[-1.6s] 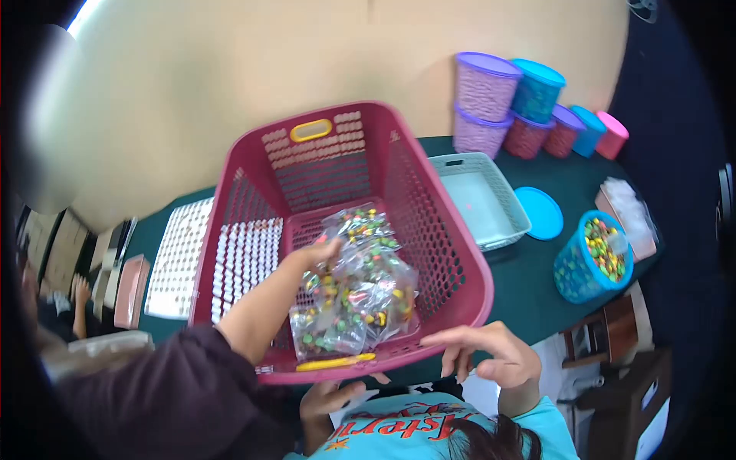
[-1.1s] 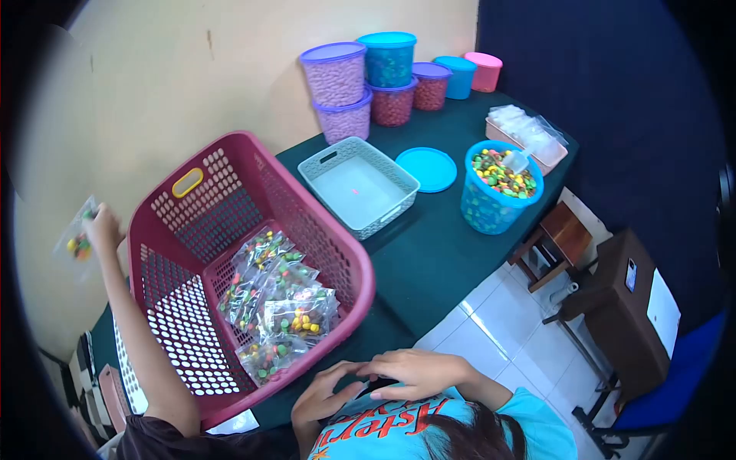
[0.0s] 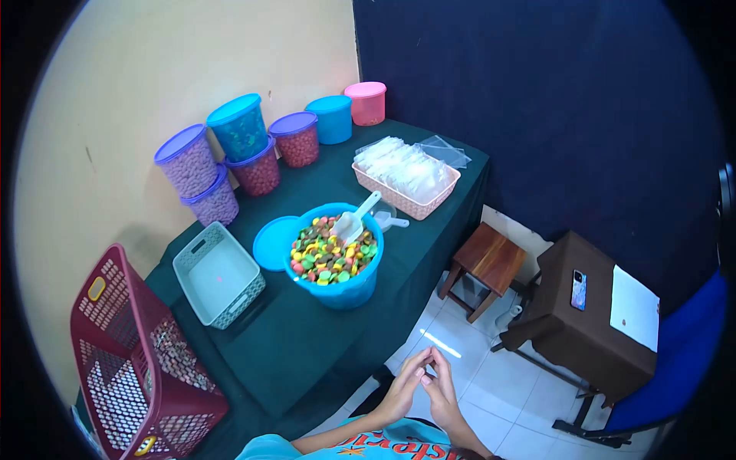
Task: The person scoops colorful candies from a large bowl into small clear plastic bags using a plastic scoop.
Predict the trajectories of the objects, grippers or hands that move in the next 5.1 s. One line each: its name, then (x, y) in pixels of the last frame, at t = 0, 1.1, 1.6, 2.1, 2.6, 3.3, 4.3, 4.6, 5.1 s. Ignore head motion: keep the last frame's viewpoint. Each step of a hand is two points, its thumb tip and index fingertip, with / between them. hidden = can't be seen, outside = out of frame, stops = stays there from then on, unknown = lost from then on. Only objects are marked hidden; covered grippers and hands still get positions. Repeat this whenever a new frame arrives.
clear zip plastic bag: hidden hidden (430, 183) (430, 140) (388, 234) (293, 276) (291, 250) stops
left hand: (420, 370)/(428, 350) (444, 188)/(433, 189) (447, 206)/(435, 208) (465, 181)/(457, 177) (444, 252)/(362, 232) (270, 300)/(265, 255) (333, 253)/(304, 219) (331, 248)/(304, 222) (326, 242)/(288, 218)
right hand: (422, 378)/(434, 349) (442, 196)/(436, 188) (447, 171)/(447, 167) (457, 135)/(456, 133) (425, 201)/(416, 198) (339, 265)/(348, 258) (322, 234)/(326, 226) (320, 236)/(324, 222) (314, 236)/(309, 235)

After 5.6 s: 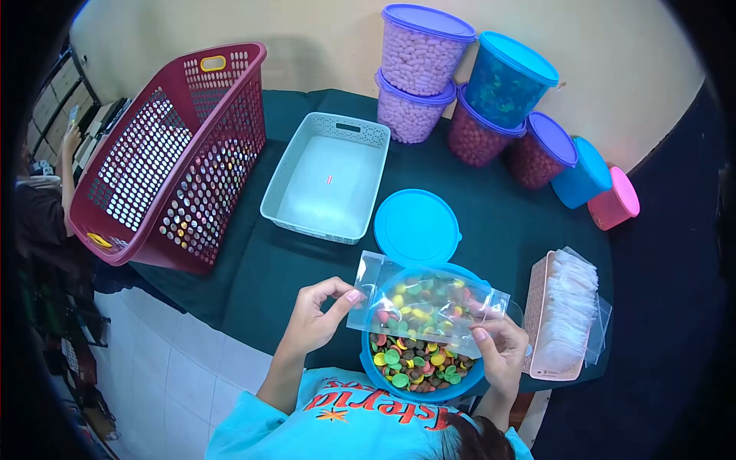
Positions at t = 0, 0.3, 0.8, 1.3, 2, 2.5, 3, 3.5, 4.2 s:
clear zip plastic bag: (429, 306) (437, 320) (422, 346) (390, 403) (378, 398) (377, 377) (348, 366) (332, 372) (371, 365)
large translucent plastic scoop: (491, 346) (491, 346) (491, 346) (491, 346) (491, 346) (480, 335) (504, 297) (444, 261) (451, 296)
left hand: (355, 294)/(359, 303) (361, 313)/(362, 320) (345, 341)/(347, 342) (428, 420)/(431, 363) (405, 427)/(351, 343) (384, 410)/(363, 323) (350, 412)/(344, 315) (327, 412)/(327, 319) (386, 398)/(364, 320)
right hand: (474, 332)/(472, 328) (497, 338)/(489, 341) (477, 359)/(476, 358) (433, 414)/(435, 403) (559, 352)/(552, 332) (486, 349)/(500, 325) (507, 305)/(508, 286) (452, 263)/(455, 240) (460, 297)/(461, 280)

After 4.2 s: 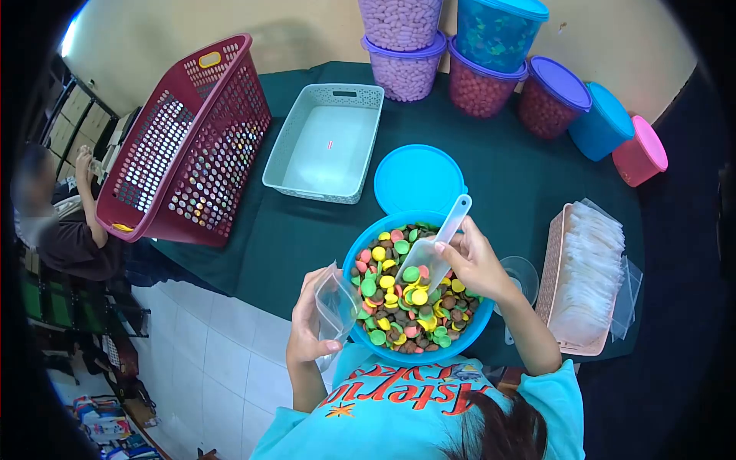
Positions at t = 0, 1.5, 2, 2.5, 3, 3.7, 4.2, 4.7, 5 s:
clear zip plastic bag: (332, 314) (298, 302) (313, 303) (314, 308) (320, 306) (367, 323) (321, 322) (330, 316) (327, 317)
large translucent plastic scoop: (436, 247) (405, 325) (495, 266) (462, 276) (443, 276) (421, 289) (434, 217) (410, 213) (405, 245)
left hand: (342, 350)/(333, 268) (314, 327)/(269, 259) (333, 334)/(285, 260) (334, 334)/(285, 262) (342, 338)/(296, 262) (393, 354)/(353, 280) (350, 344)/(296, 278) (360, 338)/(305, 272) (355, 342)/(300, 275)
right hand: (438, 245)/(442, 227) (397, 343)/(406, 315) (495, 269)/(511, 248) (461, 276)/(477, 256) (451, 271)/(472, 242) (409, 310)/(447, 253) (441, 216)/(460, 186) (413, 214)/(422, 181) (405, 237)/(408, 206)

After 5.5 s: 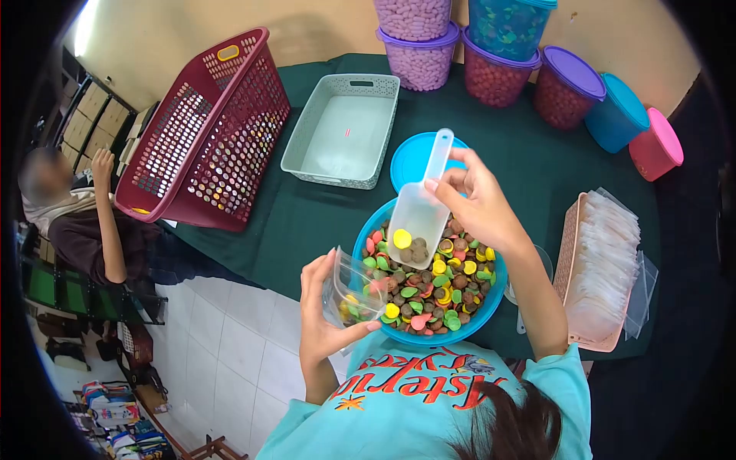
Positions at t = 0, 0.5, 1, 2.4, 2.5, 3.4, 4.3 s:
clear zip plastic bag: (353, 296) (362, 300) (309, 307) (317, 292) (322, 291) (331, 285) (379, 302)
large translucent plastic scoop: (423, 207) (384, 227) (412, 258) (502, 285) (495, 308) (484, 291) (502, 272)
left hand: (380, 328)/(334, 253) (386, 327)/(343, 257) (337, 328)/(285, 272) (344, 316)/(293, 258) (349, 315)/(298, 255) (359, 311)/(309, 247) (406, 337)/(382, 264)
right hand: (430, 184)/(440, 158) (390, 239)/(409, 176) (409, 256)/(428, 219) (539, 293)/(541, 267) (527, 317)/(530, 299) (509, 299)/(518, 290) (556, 262)/(556, 258)

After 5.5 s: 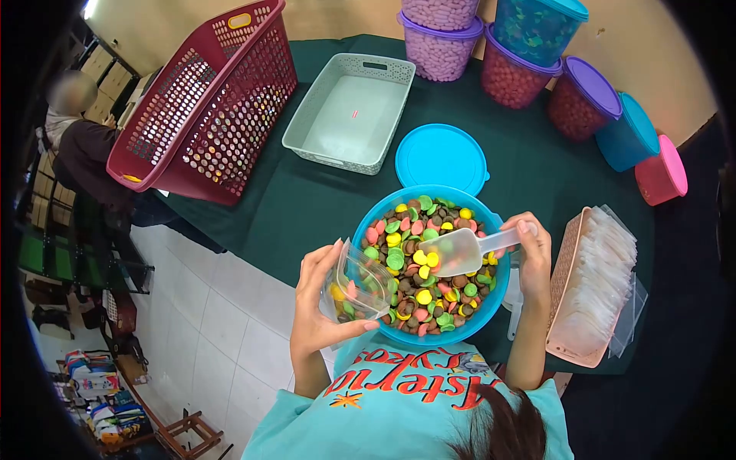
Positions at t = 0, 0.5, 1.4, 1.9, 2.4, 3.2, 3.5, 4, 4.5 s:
clear zip plastic bag: (354, 289) (368, 293) (349, 278) (345, 279) (341, 280) (363, 288) (354, 274) (356, 270) (370, 272)
large translucent plastic scoop: (469, 248) (477, 252) (495, 286) (457, 297) (442, 296) (445, 292) (508, 270) (491, 264) (498, 262)
left hand: (377, 326)/(339, 246) (386, 333)/(355, 253) (373, 316)/(334, 234) unknown
right hand: (524, 220)/(506, 228) (539, 222)/(519, 230) (550, 272)/(535, 276) (497, 291)/(498, 298) (491, 287)/(484, 299) (506, 307)/(506, 304) (555, 271)/(549, 287) (534, 263)/(526, 276) (554, 258)/(536, 274)

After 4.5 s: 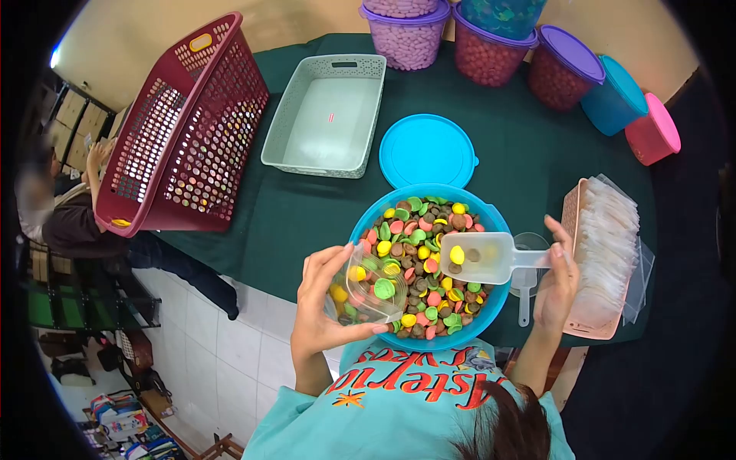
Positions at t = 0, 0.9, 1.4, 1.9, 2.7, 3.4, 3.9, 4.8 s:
clear zip plastic bag: (367, 289) (360, 295) (368, 290) (366, 293) (378, 302) (363, 304) (439, 294) (432, 321)
large translucent plastic scoop: (498, 258) (501, 271) (487, 265) (477, 282) (450, 306) (481, 279) (525, 274) (525, 274)
left hand: (385, 330)/(352, 250) (381, 336)/(341, 254) (388, 332)/(350, 249) (388, 334)/(345, 253) (403, 340)/(368, 259) (402, 357)/(320, 249) (400, 273)/(411, 260) (405, 284)/(412, 279)
right hand: (557, 246)/(539, 264) (556, 263)/(540, 282) (537, 257)/(516, 268) (519, 278)/(512, 287) (497, 319)/(495, 306) (528, 290)/(542, 262) (482, 275)/(472, 280) (470, 288)/(463, 289)

